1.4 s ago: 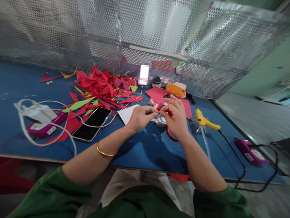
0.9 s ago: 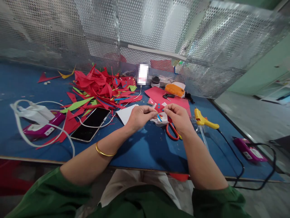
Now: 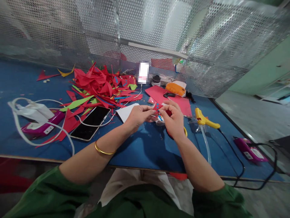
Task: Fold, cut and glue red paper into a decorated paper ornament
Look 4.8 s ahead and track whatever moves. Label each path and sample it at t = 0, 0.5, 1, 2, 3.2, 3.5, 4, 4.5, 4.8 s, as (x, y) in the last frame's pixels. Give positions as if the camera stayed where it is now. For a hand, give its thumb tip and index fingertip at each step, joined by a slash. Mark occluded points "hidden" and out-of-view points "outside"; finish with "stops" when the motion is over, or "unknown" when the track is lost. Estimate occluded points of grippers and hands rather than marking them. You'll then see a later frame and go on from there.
small red paper ornament with blue dots: (160, 110) (161, 111) (161, 110) (163, 110) (155, 101) (156, 102) (157, 107) (160, 100) (132, 44)
left hand: (158, 111)/(157, 112) (158, 112)/(157, 113) (158, 112)/(156, 113) (159, 107)/(153, 111) (149, 96)/(146, 104) (148, 95)/(145, 102) (150, 99)/(148, 105) (152, 99)/(153, 100) (123, 54)/(125, 55)
right hand: (161, 109)/(160, 111) (160, 109)/(160, 112) (160, 109)/(163, 105) (175, 100)/(172, 101) (160, 102)/(164, 101) (162, 103)/(167, 101) (165, 102)/(163, 105) (170, 102)/(167, 101) (174, 101)/(170, 101)

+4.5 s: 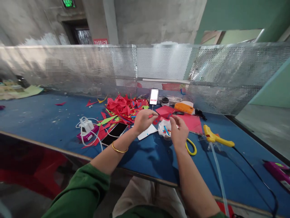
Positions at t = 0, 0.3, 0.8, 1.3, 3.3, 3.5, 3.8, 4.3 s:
small red paper ornament with blue dots: (164, 116) (144, 84) hidden hidden hidden hidden hidden hidden
red paper sheet: (190, 123) (190, 123) (190, 123) (190, 123) (183, 118) (177, 108) (184, 100) hidden
left hand: (158, 115)/(158, 116) (139, 90)/(140, 90) (147, 105)/(148, 112) (158, 119)/(154, 129) (157, 125)/(157, 124) (157, 125)/(157, 124) (156, 125)/(156, 124) (154, 117)/(154, 119)
right hand: (171, 117)/(171, 117) (175, 117)/(173, 117) (171, 119)/(169, 126) (154, 124)/(152, 118) (168, 117)/(170, 115) (176, 113)/(179, 111) (184, 103)/(187, 101) unknown

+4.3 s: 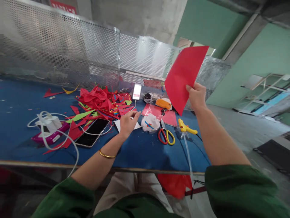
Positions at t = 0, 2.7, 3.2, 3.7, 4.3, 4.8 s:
red paper sheet: hidden hidden hidden (102, 151) (150, 114) (139, 168)
white paper card: (126, 125) (123, 118) (126, 118) stops
tissue-lined bowl of paper bits: (150, 124) (150, 124) (147, 118) stops

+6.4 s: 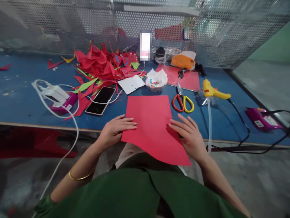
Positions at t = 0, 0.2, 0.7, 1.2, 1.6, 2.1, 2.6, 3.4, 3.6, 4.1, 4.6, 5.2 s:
red paper sheet: (152, 127) (152, 126) (151, 113) (153, 115) (153, 115) (153, 115) (154, 116) (153, 112) stops
left hand: (129, 129)/(136, 129) (130, 133)/(137, 131) (132, 110)/(129, 110) (132, 111)/(132, 102) (132, 109)/(132, 103) (132, 110)/(132, 102) (132, 110)/(134, 104) (144, 108)/(149, 108) (150, 110)/(152, 109) (146, 114)/(156, 113) (152, 116)/(157, 113) (153, 116)/(157, 112)
right hand: (175, 135)/(167, 128) (176, 136)/(169, 133) (170, 114)/(172, 117) (169, 112)/(174, 109) (169, 113)/(176, 109) unknown

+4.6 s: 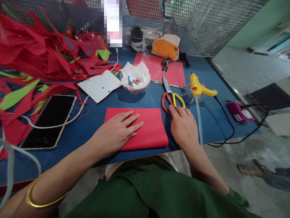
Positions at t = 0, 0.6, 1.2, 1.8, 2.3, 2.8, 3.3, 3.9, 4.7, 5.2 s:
red paper sheet: (137, 128) (135, 128) (135, 129) (136, 129) (136, 130) (134, 130) (135, 132) (134, 133) (143, 117) (135, 92)
red and yellow scissors: (170, 97) (171, 109) stops
left hand: (136, 132)/(142, 124) (137, 133)/(143, 124) (140, 143)/(143, 123) (139, 148)/(143, 122) (140, 147)/(143, 122) (157, 181)/(146, 138) (131, 178)/(120, 144) (118, 125)/(116, 119) (137, 104)/(140, 101) (123, 88)/(122, 85)
right hand: (174, 116)/(168, 105) (146, 156)/(148, 126) (144, 180)/(143, 140) (152, 176)/(148, 146) (145, 172)/(145, 137) (142, 167)/(144, 136) (141, 168)/(143, 136) (141, 153)/(139, 135) (169, 122)/(143, 123) (179, 68)/(167, 72)

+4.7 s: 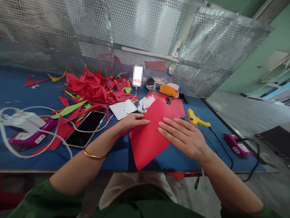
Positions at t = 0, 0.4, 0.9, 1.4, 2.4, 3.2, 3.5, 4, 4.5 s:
red paper sheet: (155, 130) (150, 115) (152, 123) (151, 122) (146, 111) (152, 120) (152, 122) (146, 136) (145, 143)
left hand: (151, 121)/(152, 121) (145, 111)/(142, 109) (147, 112)/(145, 116) unknown
right hand: (172, 135)/(157, 130) (178, 104)/(171, 105) (169, 103)/(168, 106) (164, 109)/(163, 110) (162, 129)/(163, 130) (154, 148)/(138, 144) (159, 141)/(149, 129) (162, 151)/(149, 143) (166, 157)/(155, 147)

